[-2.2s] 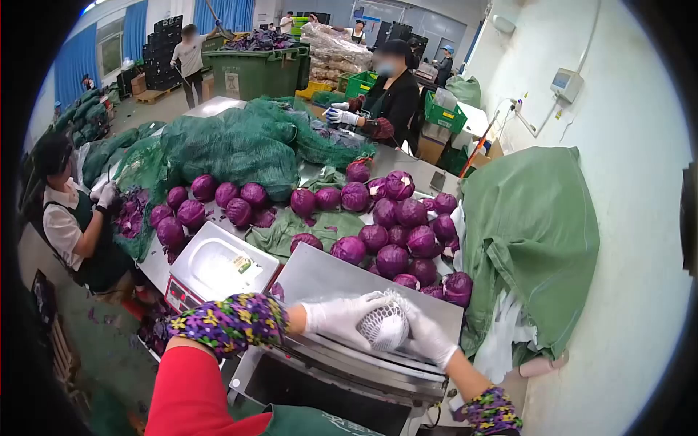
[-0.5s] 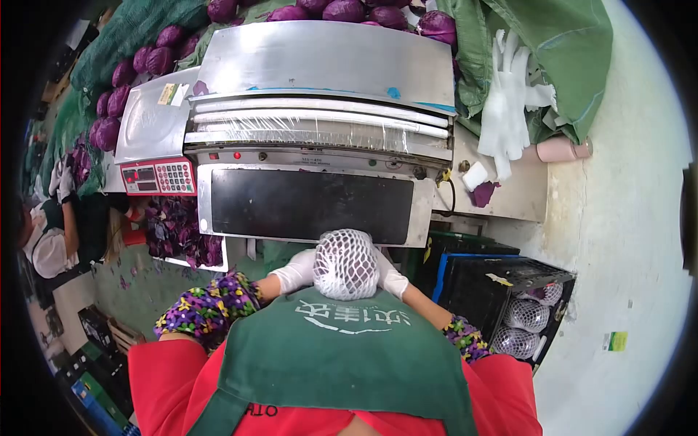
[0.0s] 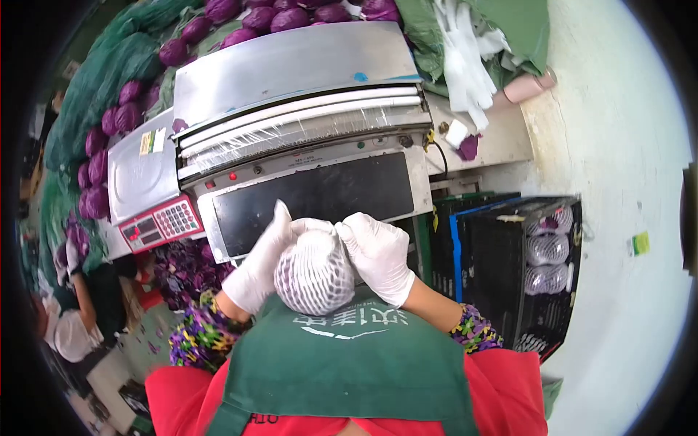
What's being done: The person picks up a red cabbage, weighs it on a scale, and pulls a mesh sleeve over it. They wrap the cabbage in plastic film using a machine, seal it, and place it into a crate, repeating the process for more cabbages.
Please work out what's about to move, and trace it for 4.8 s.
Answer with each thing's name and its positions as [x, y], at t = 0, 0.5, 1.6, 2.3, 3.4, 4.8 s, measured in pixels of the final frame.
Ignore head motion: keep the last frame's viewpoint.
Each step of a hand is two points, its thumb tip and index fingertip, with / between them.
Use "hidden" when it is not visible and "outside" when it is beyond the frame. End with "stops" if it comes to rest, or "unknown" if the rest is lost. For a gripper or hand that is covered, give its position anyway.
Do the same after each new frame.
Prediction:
red cabbage in mesh and film: [314, 274] [344, 302] [547, 302] hidden hidden hidden
red cabbage: [217, 6] [217, 6] [217, 6] [217, 6] [217, 6] [122, 159]
left hand: [293, 204]/[334, 232] [345, 246]/[377, 268] [427, 230]/[429, 222] [236, 45]/[234, 24] [206, 21]/[194, 0] [137, 163]/[100, 162]
right hand: [341, 225]/[353, 229] [352, 248]/[347, 241] [566, 296]/[565, 297] [543, 138]/[550, 123] [477, 103]/[469, 89] [454, 61]/[456, 58]

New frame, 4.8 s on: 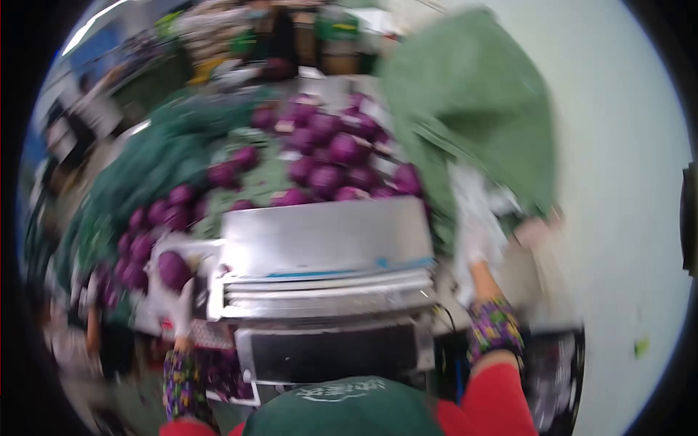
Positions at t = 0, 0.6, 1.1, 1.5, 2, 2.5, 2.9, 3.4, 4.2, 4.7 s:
red cabbage: [173, 269] [171, 274] [171, 274] [171, 274] [171, 274] [178, 323] [248, 369] [342, 238] [325, 247] [325, 247]
white foam mesh sleeve: [476, 223] [332, 315] [316, 382] [245, 369] [173, 261] [185, 322] [255, 371] [343, 243] [325, 250] [325, 250]
left hand: [188, 281]/[154, 265] [307, 322]/[285, 285] [247, 342]/[244, 342] [179, 317]/[178, 315] [150, 271]/[149, 271] [153, 302]/[163, 296] [204, 321]/[208, 318] [310, 224]/[321, 215] [270, 259]/[274, 238] [268, 304]/[274, 301]
right hand: [469, 225]/[471, 220] [346, 315]/[358, 311] [255, 350]/[246, 325] [202, 321]/[203, 320] [182, 243]/[193, 243] [174, 290]/[177, 296] [256, 339]/[240, 340] [363, 208]/[363, 194] [374, 246]/[369, 222] [391, 300]/[391, 298]

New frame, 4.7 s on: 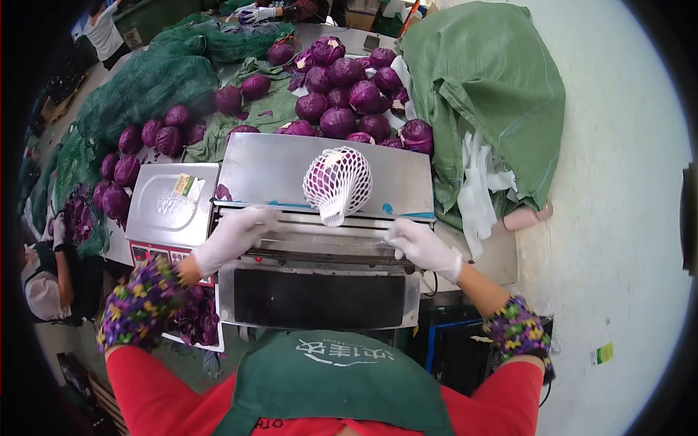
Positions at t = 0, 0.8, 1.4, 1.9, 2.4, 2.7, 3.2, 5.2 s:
red cabbage: [338, 181] [342, 211] [346, 304] [371, 332] [389, 336] [328, 361] [284, 386] hidden
white foam mesh sleeve: [338, 184] [342, 208] [346, 304] [371, 331] [390, 335] [328, 360] [284, 385] hidden
clear plastic film sheet: [327, 239] [343, 209] [329, 294] [345, 334] [389, 338] [326, 364] [283, 389] hidden
left hand: [266, 233]/[273, 231] [332, 174]/[340, 187] [293, 320]/[299, 311] [262, 312]/[271, 323] [372, 334]/[373, 329] [313, 314]/[332, 343] [280, 339]/[298, 350] unknown
right hand: [396, 246]/[396, 244] [360, 243]/[356, 194] [383, 307]/[360, 311] [430, 314]/[421, 328] [396, 315]/[388, 318] [360, 320]/[352, 322] [301, 346]/[296, 333] unknown

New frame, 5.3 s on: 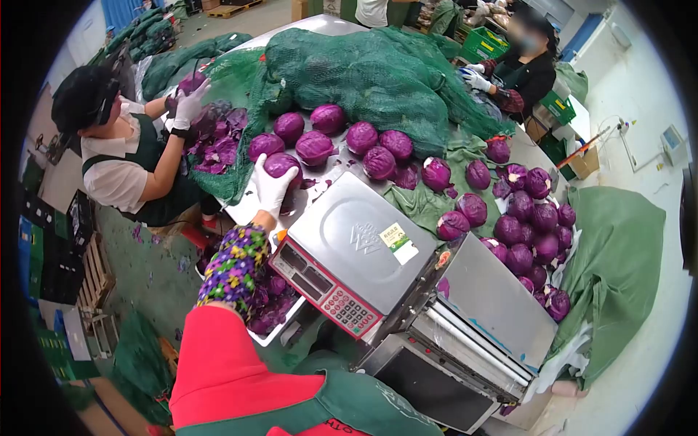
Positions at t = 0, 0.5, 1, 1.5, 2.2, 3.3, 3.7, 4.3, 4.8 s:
red cabbage: [281, 172] [362, 230] [369, 232] [383, 247] [383, 247] [364, 342] [454, 397] [520, 324] [519, 329]
white foam mesh sleeve: hidden hidden [546, 369] [506, 431] [422, 422] [367, 349] [453, 398] [519, 327] [518, 330]
left hand: [296, 170]/[265, 153] [394, 271]/[393, 225] [394, 278]/[391, 250] [511, 395]/[512, 386] [421, 340]/[414, 336] [345, 302]/[370, 302] [445, 351]/[444, 329] [536, 306]/[527, 294] [520, 306]/[520, 297]
right hand: [564, 426]/[568, 425] [561, 391]/[566, 385] [549, 367]/[549, 368] [509, 406]/[507, 402] [429, 349]/[423, 338] [411, 313]/[401, 311] [492, 382]/[465, 368] [541, 313]/[539, 301] [541, 325]/[538, 316]

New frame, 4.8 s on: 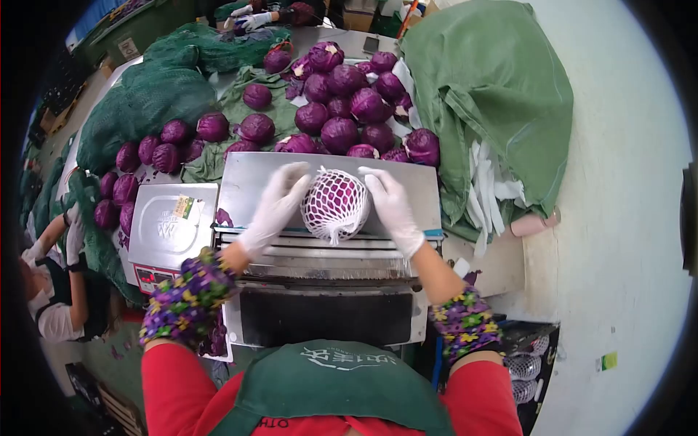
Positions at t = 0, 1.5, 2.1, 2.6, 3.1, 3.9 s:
red cabbage: [334, 204] [338, 279] [349, 325] [367, 354] [377, 379] [329, 399]
white foam mesh sleeve: [334, 206] [338, 279] [349, 324] [367, 354] [377, 379] [329, 399]
clear plastic film sheet: [327, 265] [338, 274] [328, 326] [349, 361] [378, 380] [337, 405]
left hand: [302, 180]/[307, 171] [321, 244]/[339, 263] [275, 344]/[278, 347] [288, 351]/[294, 361] [362, 356]/[370, 354] [339, 359]/[356, 380]
right hand: [369, 182]/[361, 174] [364, 310]/[346, 263] [390, 333]/[376, 325] [412, 348]/[405, 346] [380, 352]/[375, 350] [360, 370]/[358, 356]

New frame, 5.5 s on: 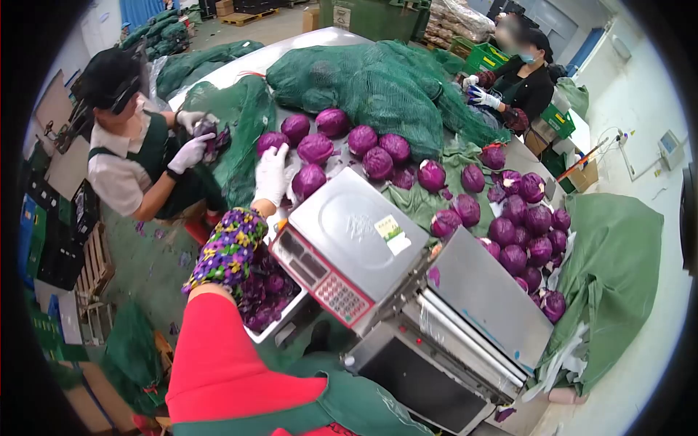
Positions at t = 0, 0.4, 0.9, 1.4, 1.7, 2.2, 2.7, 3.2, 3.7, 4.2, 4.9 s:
red cabbage: [273, 146] [275, 140] [353, 221] [363, 220] [363, 220] [363, 220] [363, 220] [360, 237] [404, 374] [510, 318] [512, 320]
white foam mesh sleeve: hidden hidden [564, 370] [567, 347] [567, 374] [460, 379] [388, 278] [363, 230] [398, 373] [505, 322] [511, 322]
left hand: [290, 171]/[285, 145] [283, 148]/[281, 123] [342, 236]/[373, 221] [351, 230]/[342, 204] [415, 355]/[417, 340] [420, 337]/[416, 319] [366, 282]/[375, 279] [342, 214]/[346, 213] [394, 319]/[400, 305] [527, 303]/[517, 298] [461, 334]/[463, 333]
right hand: outside/[568, 435] [554, 414]/[564, 409] [546, 383]/[553, 376] [561, 351]/[564, 355] [573, 373]/[570, 368] [446, 359]/[435, 351] [422, 267]/[415, 267] [384, 218]/[375, 218] [437, 350]/[417, 344] [534, 297]/[529, 291] [513, 383]/[515, 381]

